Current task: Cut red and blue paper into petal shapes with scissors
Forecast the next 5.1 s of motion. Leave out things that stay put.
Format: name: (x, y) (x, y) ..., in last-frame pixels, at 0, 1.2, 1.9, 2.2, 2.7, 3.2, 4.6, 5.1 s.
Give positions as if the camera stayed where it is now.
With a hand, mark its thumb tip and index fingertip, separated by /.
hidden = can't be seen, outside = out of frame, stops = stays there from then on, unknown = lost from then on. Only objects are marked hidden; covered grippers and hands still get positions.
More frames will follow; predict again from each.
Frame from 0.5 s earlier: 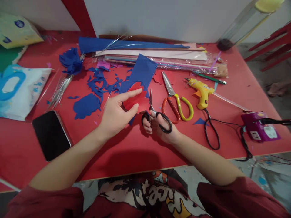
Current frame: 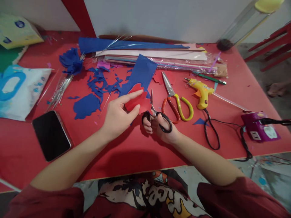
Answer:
black-handled scissors: (155, 115) (153, 115) (152, 114) (151, 113) (151, 113) (151, 116) (150, 118) (149, 118)
red paper petal layered on blue paper: (138, 101) (135, 98) (134, 97) (134, 97) (133, 97) (132, 99) (130, 102) (129, 102)
left hand: (137, 106)/(141, 92) (135, 104)/(141, 91) (134, 103)/(141, 92) (134, 104)/(140, 92) (133, 104)/(139, 89) (130, 105)/(141, 92) (128, 108)/(142, 92) (128, 108)/(140, 91)
right hand: (158, 112)/(151, 123) (156, 114)/(150, 121) (154, 116)/(146, 117) (154, 116)/(146, 117) (153, 117)/(145, 116) (155, 117)/(142, 120) (154, 120)/(141, 123) (153, 122)/(139, 124)

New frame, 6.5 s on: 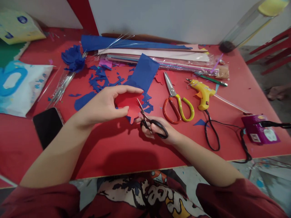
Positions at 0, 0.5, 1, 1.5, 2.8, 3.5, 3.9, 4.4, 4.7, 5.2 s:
black-handled scissors: (147, 119) (147, 119) (149, 117) (162, 109) (156, 113) (152, 119) stops
red paper petal layered on blue paper: (129, 103) (130, 104) (131, 101) (140, 103) (138, 112) (127, 103) (127, 103) (131, 109) (133, 111) (135, 113)
left hand: (127, 109)/(143, 94) (127, 110)/(145, 95) (129, 107)/(144, 89) (138, 108)/(145, 91) (140, 112)/(138, 109) (129, 102)/(126, 99) (128, 102)/(126, 98) (133, 109)/(130, 100) (134, 110)/(131, 102) (136, 111)/(132, 105)
right hand: (151, 125)/(138, 124) (151, 125)/(139, 125) (151, 123)/(140, 122) (151, 111)/(154, 104) (146, 117)/(147, 107) (150, 121)/(144, 126) (151, 121)/(143, 123) (152, 123)/(142, 126) (150, 126)/(147, 129) (151, 125)/(148, 128)

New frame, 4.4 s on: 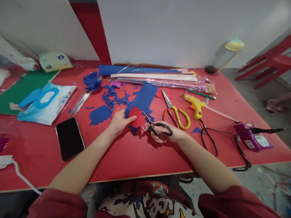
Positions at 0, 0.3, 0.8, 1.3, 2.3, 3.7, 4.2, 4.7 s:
red paper petal layered on blue paper: (137, 117) (138, 120) (140, 121) (140, 122) (138, 124) (140, 123) (140, 121) (142, 121)
left hand: (138, 117)/(135, 111) (139, 118)/(136, 112) (141, 119)/(137, 114) (141, 120)/(139, 117) (140, 122)/(138, 121) (142, 121)/(139, 119) (142, 120)/(140, 116) (144, 119)/(142, 116)
right hand: (154, 127)/(146, 131) (152, 129)/(150, 134) (153, 128)/(151, 133) (155, 128)/(152, 135) (153, 131)/(152, 135) (157, 129)/(153, 138) (155, 126)/(153, 134) (156, 126)/(148, 132)

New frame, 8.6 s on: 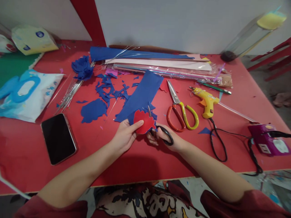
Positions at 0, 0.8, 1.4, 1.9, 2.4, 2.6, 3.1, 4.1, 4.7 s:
black-handled scissors: (156, 128) (157, 128) (155, 128) (155, 128) (156, 129) (155, 129) (156, 127) (164, 122) (164, 123)
left hand: (146, 121)/(144, 118) (146, 120)/(142, 117) (146, 120)/(144, 118) (146, 121)/(142, 120) (147, 121)/(143, 119) (146, 121)/(142, 120) (144, 118)/(141, 116) (143, 122)/(137, 109) (143, 126)/(150, 127)
right hand: (157, 128)/(151, 136) (158, 129)/(151, 135) (157, 129)/(152, 136) (156, 130)/(150, 134) (157, 130)/(151, 136) (155, 130)/(151, 135) (158, 126)/(150, 133) (151, 128)/(156, 119) (152, 128)/(156, 119)

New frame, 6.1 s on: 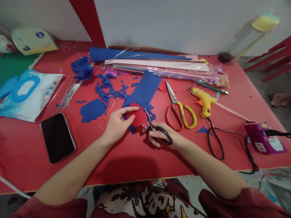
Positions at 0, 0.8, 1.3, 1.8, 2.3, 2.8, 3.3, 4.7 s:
red paper petal layered on blue paper: (136, 115) (141, 120) (144, 122) (145, 123) (146, 123) (145, 123) (145, 123) (143, 123)
left hand: (133, 116)/(138, 109) (140, 121)/(144, 115) (143, 123)/(145, 116) (143, 124)/(146, 115) (142, 124)/(145, 115) (143, 124)/(146, 115) (143, 124)/(145, 115) (141, 123)/(146, 115)

